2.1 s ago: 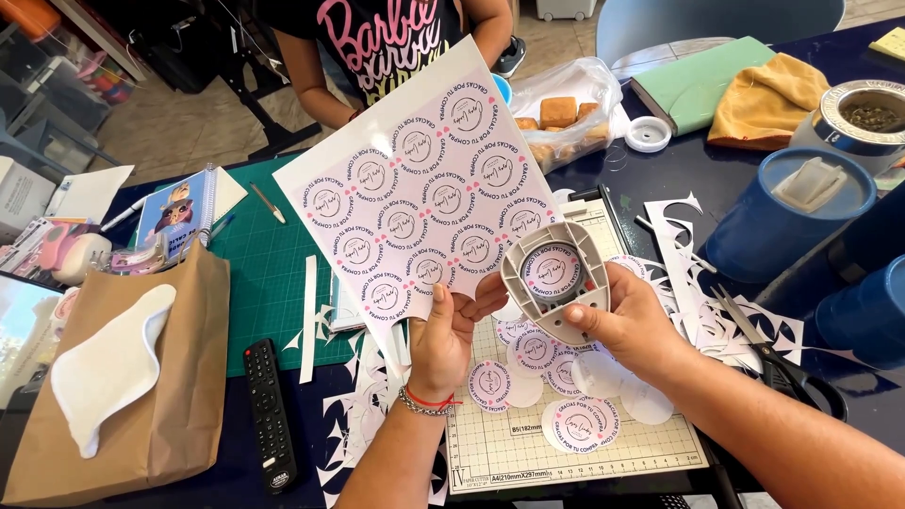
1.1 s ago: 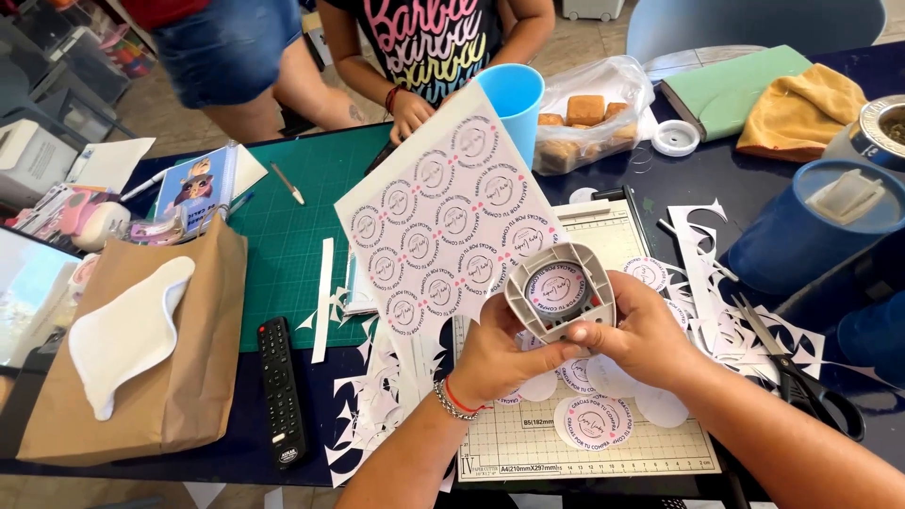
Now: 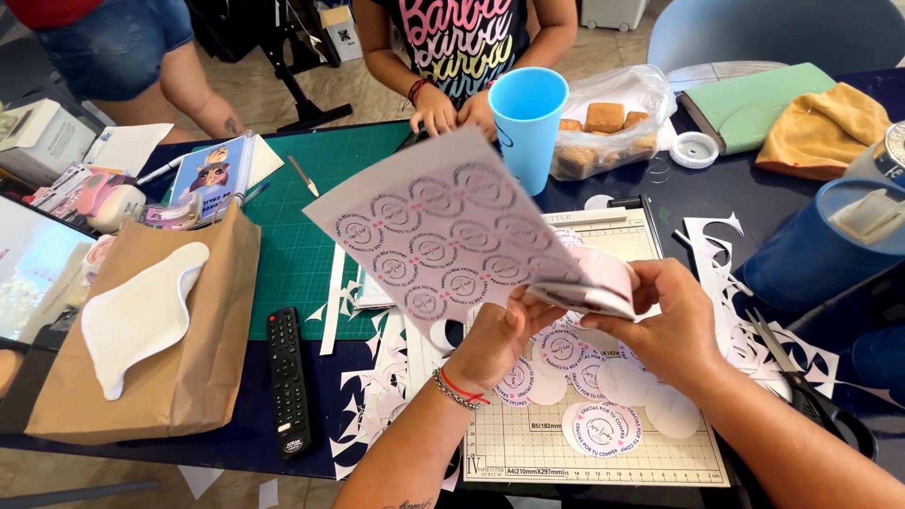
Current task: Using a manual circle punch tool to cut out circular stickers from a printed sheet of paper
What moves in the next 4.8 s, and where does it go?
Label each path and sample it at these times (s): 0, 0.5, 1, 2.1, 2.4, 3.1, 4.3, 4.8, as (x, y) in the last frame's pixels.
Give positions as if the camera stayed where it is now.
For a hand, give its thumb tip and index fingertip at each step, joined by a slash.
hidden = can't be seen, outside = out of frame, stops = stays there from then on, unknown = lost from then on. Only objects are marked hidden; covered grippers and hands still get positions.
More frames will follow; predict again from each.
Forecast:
printed sticker sheet: (441, 238) (450, 339) (467, 356) (387, 232) (378, 243) (418, 409) (577, 439) (576, 422)
pink and white circle punch: (585, 286) (582, 293) (588, 289) (623, 256) (619, 272) (631, 359) (679, 371) (679, 371)
black-handled scissors: (799, 385) (799, 385) (799, 385) (799, 385) (799, 385) (799, 385) (794, 402) (832, 396)
left hand: (515, 310)/(556, 312) (544, 319)/(547, 264) (528, 322)/(546, 271) (472, 274)/(498, 273) (484, 303)/(503, 290) (541, 481)/(566, 471) (511, 482)/(505, 422) (515, 471)/(508, 413)
right hand: (583, 325)/(626, 278) (586, 320)/(625, 252) (593, 317)/(615, 274) (641, 288)/(658, 248) (631, 310)/(650, 263) (659, 405)/(664, 380) (834, 450)/(838, 432) (864, 464)/(863, 409)

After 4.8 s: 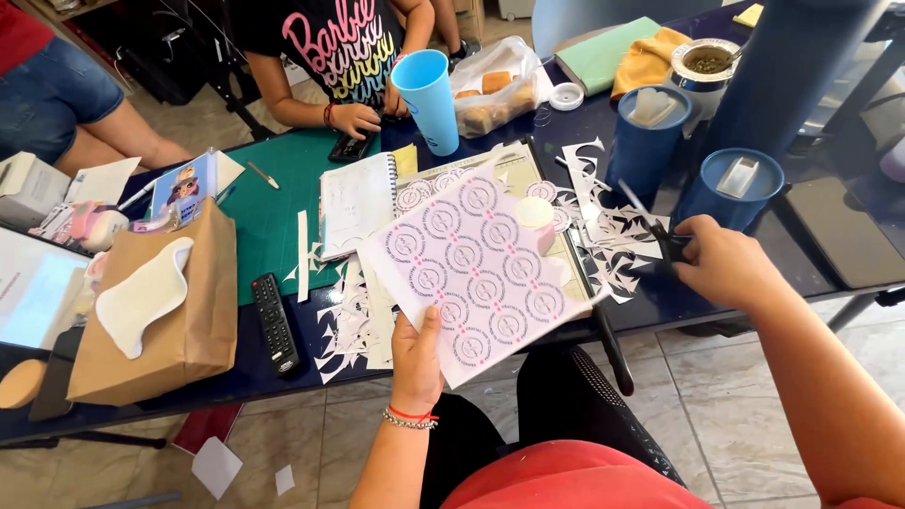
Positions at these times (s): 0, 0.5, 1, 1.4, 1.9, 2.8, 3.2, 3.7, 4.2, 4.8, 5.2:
printed sticker sheet: (474, 271) (500, 228) (518, 232) (525, 228) (534, 235) (554, 245) (558, 247) (571, 260) (569, 272) (572, 278) (574, 281)
black-handled scissors: (662, 235) (647, 300) (646, 292) (646, 289) (647, 295) (654, 289) (650, 286) (654, 283) (655, 280) (650, 273) (648, 272)
left hand: (434, 308)/(429, 279) (461, 276)/(454, 245) (477, 266)/(480, 258) (486, 260)/(489, 251) (492, 264)/(497, 255) (509, 269)/(516, 261) (512, 268)/(518, 261) (523, 271)/(529, 268) (523, 283)/(530, 277) (523, 290)/(530, 284) (523, 292)/(531, 285)
right hand: (678, 269)/(680, 237) (659, 334)/(626, 303) (645, 322)/(629, 296) (640, 316)/(632, 291) (639, 321)/(630, 300) (625, 307)/(621, 287) (621, 303)/(616, 281) (620, 291)/(616, 272) (618, 280)/(615, 263) (616, 276)/(616, 258) (612, 275)/(613, 261)

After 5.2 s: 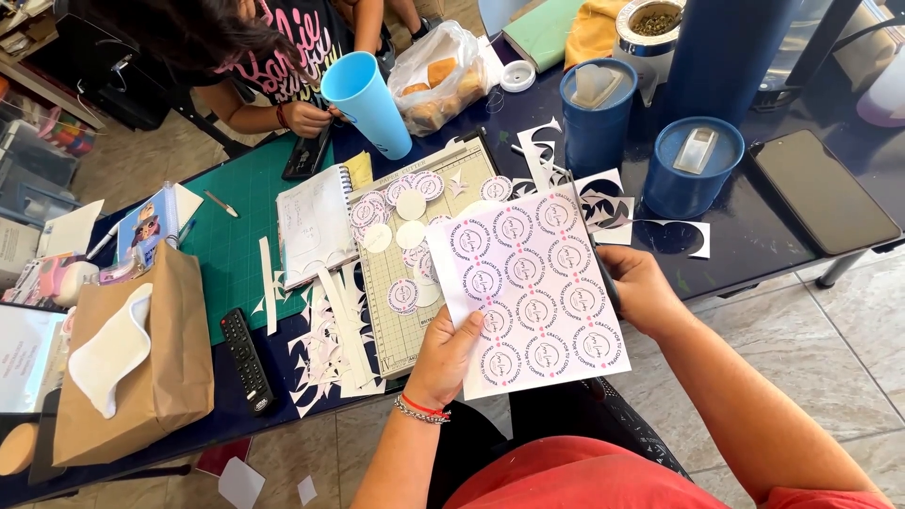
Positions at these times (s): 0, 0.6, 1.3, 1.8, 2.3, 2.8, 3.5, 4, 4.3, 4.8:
printed sticker sheet: (529, 290) (344, 290) (288, 356) (278, 289) (374, 171) (424, 164) (344, 168) (357, 169) (354, 170) (367, 171)
pink and white circle punch: hidden (474, 243) (467, 249) (449, 190) (476, 217) (491, 190) (513, 149) (528, 167) (526, 167) (513, 189)
black-handled scissors: (604, 271) (593, 243) hidden hidden hidden hidden hidden hidden hidden hidden
left hand: (477, 308)/(486, 300) (328, 342)/(318, 310) (272, 402)/(269, 366) (310, 332)/(325, 312) (368, 210)/(377, 187) (375, 208)/(383, 182) (321, 218)/(327, 235) (328, 217)/(332, 235) (328, 216)/(329, 238) (342, 216)/(348, 222)
right hand: (568, 278)/(569, 261) (586, 271)/(607, 239) (453, 263)/(431, 228) (448, 151)/(439, 180) (457, 178)/(442, 195) (474, 168)/(455, 166) (505, 129)/(483, 128) (526, 136)/(518, 127) (523, 134)/(510, 129) (510, 154)/(503, 145)

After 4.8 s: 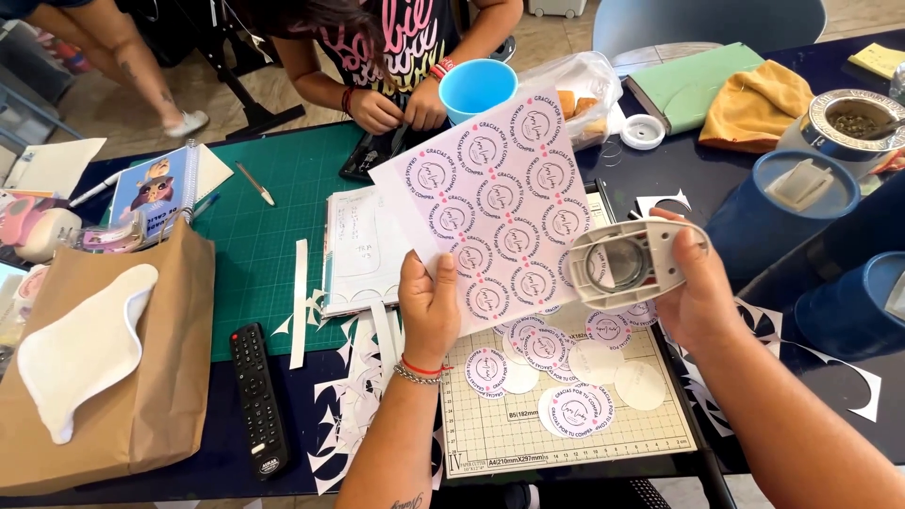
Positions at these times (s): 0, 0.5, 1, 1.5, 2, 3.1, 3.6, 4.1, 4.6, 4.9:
pink and white circle punch: (632, 263) (613, 273) stops
left hand: (442, 257)/(446, 265) (453, 261)/(457, 262) (455, 257)/(460, 261) (452, 261)/(457, 264) (451, 257)/(457, 262) (459, 257)/(465, 256) (453, 260)/(459, 261) stops
right hand: (685, 238)/(653, 217) (661, 246)/(637, 226) (660, 247)/(635, 228) (656, 249)/(635, 226) (657, 248)/(637, 225) (654, 250)/(629, 227) stops

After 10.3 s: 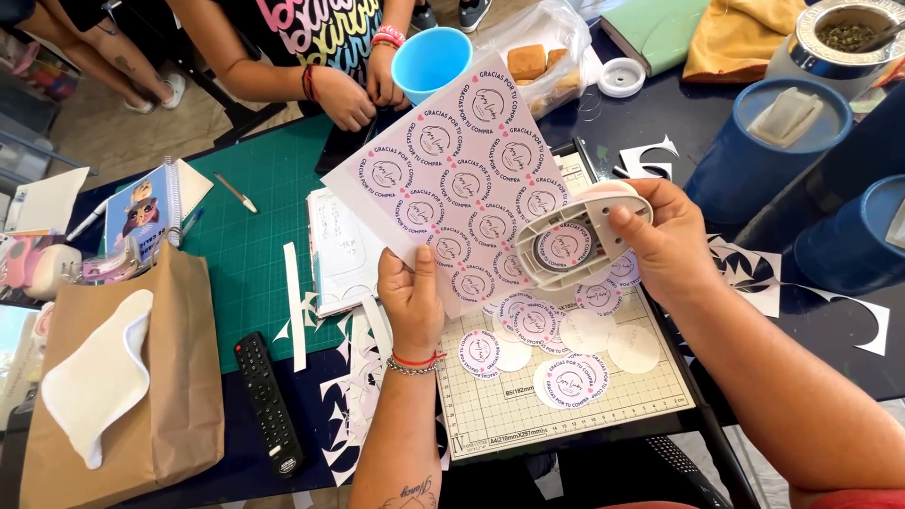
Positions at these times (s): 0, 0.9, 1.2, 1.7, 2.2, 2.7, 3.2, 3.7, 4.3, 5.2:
printed sticker sheet: (455, 188) (380, 195) (336, 170) (377, 180) (398, 187) (418, 191) stops
pink and white circle punch: (581, 238) (495, 174) (505, 175) (565, 103) (533, 151) (519, 185) stops
left hand: (418, 244)/(420, 242) (350, 245)/(331, 224) (331, 246)/(314, 231) (350, 240)/(351, 228) (367, 233)/(373, 230) (383, 237)/(391, 239) (379, 236)/(385, 234) stops
right hand: (608, 208)/(615, 188) (514, 197)/(536, 124) (534, 166)/(554, 132) (614, 85)/(591, 86) (584, 106)/(576, 112) (559, 137)/(558, 133) (558, 137)/(561, 136) (557, 139)/(562, 138) (551, 140)/(560, 139) (556, 136)/(568, 139)

